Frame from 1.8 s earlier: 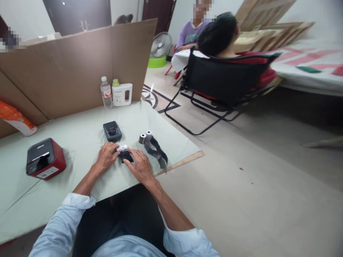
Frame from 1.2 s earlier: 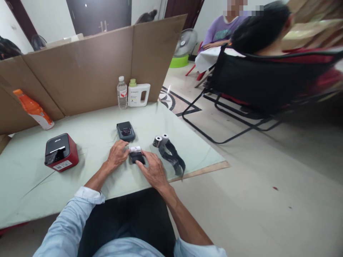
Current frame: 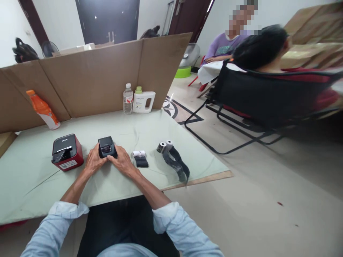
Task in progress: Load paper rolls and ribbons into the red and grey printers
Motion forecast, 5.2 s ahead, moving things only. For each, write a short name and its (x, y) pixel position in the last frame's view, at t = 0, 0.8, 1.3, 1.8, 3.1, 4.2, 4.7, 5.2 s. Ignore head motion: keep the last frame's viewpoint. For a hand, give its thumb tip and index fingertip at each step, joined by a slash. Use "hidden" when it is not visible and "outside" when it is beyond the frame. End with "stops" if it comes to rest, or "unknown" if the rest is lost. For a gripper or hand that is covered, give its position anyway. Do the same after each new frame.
left hand: (108, 156)/(104, 144) (107, 158)/(101, 146) (107, 158)/(101, 146) (104, 154)/(102, 145) (105, 156)/(101, 146) (104, 155)/(102, 148) (100, 148)/(101, 140) (101, 149)/(100, 139)

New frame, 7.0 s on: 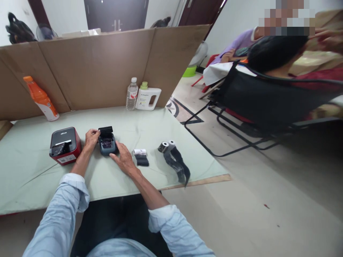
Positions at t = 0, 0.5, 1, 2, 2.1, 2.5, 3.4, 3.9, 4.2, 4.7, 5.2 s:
white paper roll with black strip: (141, 156) (141, 156) (141, 156) (141, 156) (141, 156) (141, 156) (145, 152) (146, 154) (137, 155) (123, 161) (120, 161)
small black ribbon roll: (107, 143) (107, 143) (107, 140) (127, 141) (136, 140) (158, 150) stops
left hand: (101, 131)/(99, 132) (101, 147)/(104, 134) (103, 140)/(107, 138) (128, 143)/(125, 146) (133, 145)/(131, 147) (151, 146)/(159, 147) (137, 148)/(142, 146) (138, 151)/(140, 145) (131, 153)/(131, 146) (121, 165)/(120, 154) (116, 160)/(114, 154)
right hand: (111, 154)/(113, 140) (111, 154)/(113, 140) (111, 153)/(113, 140) (128, 137)/(128, 140) (139, 136)/(137, 139) (165, 159)/(161, 160) (162, 163)/(167, 154) (143, 159)/(142, 155) (137, 160)/(134, 163) (127, 170)/(127, 172) (125, 168)/(123, 162)

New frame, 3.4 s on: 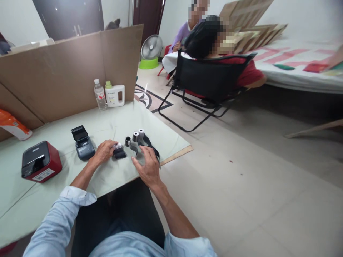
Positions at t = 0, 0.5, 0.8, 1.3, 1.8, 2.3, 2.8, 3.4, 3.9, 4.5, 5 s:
white paper roll with black strip: (118, 150) (111, 152) (102, 156) (90, 165) (90, 166) (85, 169) (80, 151) (81, 147) (81, 146) (81, 147) (81, 149)
left hand: (114, 147)/(119, 145) (110, 151)/(112, 145) (103, 155)/(104, 148) (95, 169)/(93, 159) (91, 165)/(90, 159) (88, 174)/(90, 163) (79, 154)/(83, 147) (82, 149)/(86, 144) (81, 147)/(85, 143) (82, 149)/(87, 146) (82, 152)/(87, 151)
right hand: (134, 156)/(137, 146) (115, 157)/(115, 153) (108, 159)/(109, 163) (101, 171)/(102, 174) (101, 171)/(99, 165) (101, 176)/(90, 172) (93, 153)/(87, 152) (90, 146)/(86, 147) (89, 145)/(86, 146) (88, 145)/(85, 146) (86, 150)/(84, 150)

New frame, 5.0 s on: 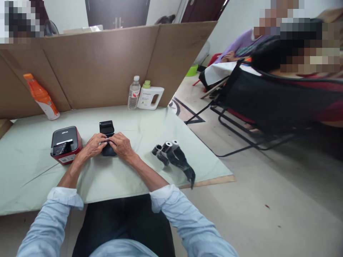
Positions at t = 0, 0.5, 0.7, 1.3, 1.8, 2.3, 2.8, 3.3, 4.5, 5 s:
grey portable printer: (108, 141) (108, 139) (109, 140) (108, 142) (110, 143) (110, 142) (121, 133) (127, 126) (135, 129) (135, 129)
left hand: (105, 143)/(110, 143) (103, 130)/(105, 126) (102, 131)/(104, 125) (108, 154)/(106, 138) (109, 156)/(106, 138) (108, 155)/(105, 134) (114, 145)/(113, 126) (121, 136)/(122, 120) (125, 140)/(129, 130) (105, 160)/(108, 147)
right hand: (109, 141)/(107, 142) (109, 145)/(107, 145) (110, 145)/(107, 145) (112, 147)/(109, 147) (109, 153)/(113, 137) (109, 152)/(114, 135) (108, 146)/(113, 131) (120, 136)/(130, 127) (125, 139)/(124, 133) (119, 160)/(120, 149)

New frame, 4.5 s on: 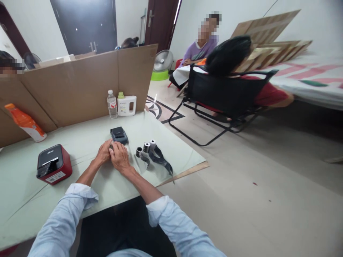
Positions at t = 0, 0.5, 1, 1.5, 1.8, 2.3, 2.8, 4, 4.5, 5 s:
red printer with black lid: (54, 164) (54, 164) (54, 167) (85, 156) (94, 156) (95, 157) (94, 157) (94, 156) stops
left hand: (112, 150)/(115, 140) (93, 173)/(93, 160) (58, 181)/(49, 165) (91, 169)/(79, 152) (99, 168)/(88, 153) (90, 170)/(87, 159) (90, 169)/(86, 161) (90, 169)/(86, 160) (88, 169)/(85, 160) (87, 168)/(83, 159)
right hand: (111, 149)/(110, 143) (109, 171)/(109, 159) (62, 177)/(64, 158) (91, 167)/(94, 150) (100, 166)/(102, 150) (100, 167)/(104, 150) (100, 168)/(104, 150) (100, 168)/(103, 150) (99, 168)/(103, 150) (97, 168)/(102, 148)

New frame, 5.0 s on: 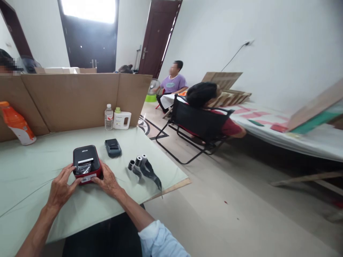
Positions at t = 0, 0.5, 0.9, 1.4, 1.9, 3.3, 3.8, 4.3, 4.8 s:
black ribbon roll with loose strip: hidden hidden (85, 166) (85, 166) (85, 166) (84, 155) (81, 149) (85, 149) (96, 159)
left hand: (80, 177)/(77, 167) (80, 178)/(78, 170) (80, 177)/(76, 171) (73, 161)/(80, 152) (76, 162)/(81, 151) (80, 161)/(82, 156) (82, 160)/(83, 160) (83, 159)/(86, 155) (90, 159)/(94, 155)
right hand: (89, 179)/(96, 158) (91, 179)/(98, 159) (90, 179)/(96, 160) (91, 179)/(96, 159) (90, 177)/(96, 156) (86, 150)/(84, 153) (81, 143)/(87, 147) (87, 141)/(93, 147) (101, 160)/(99, 156)

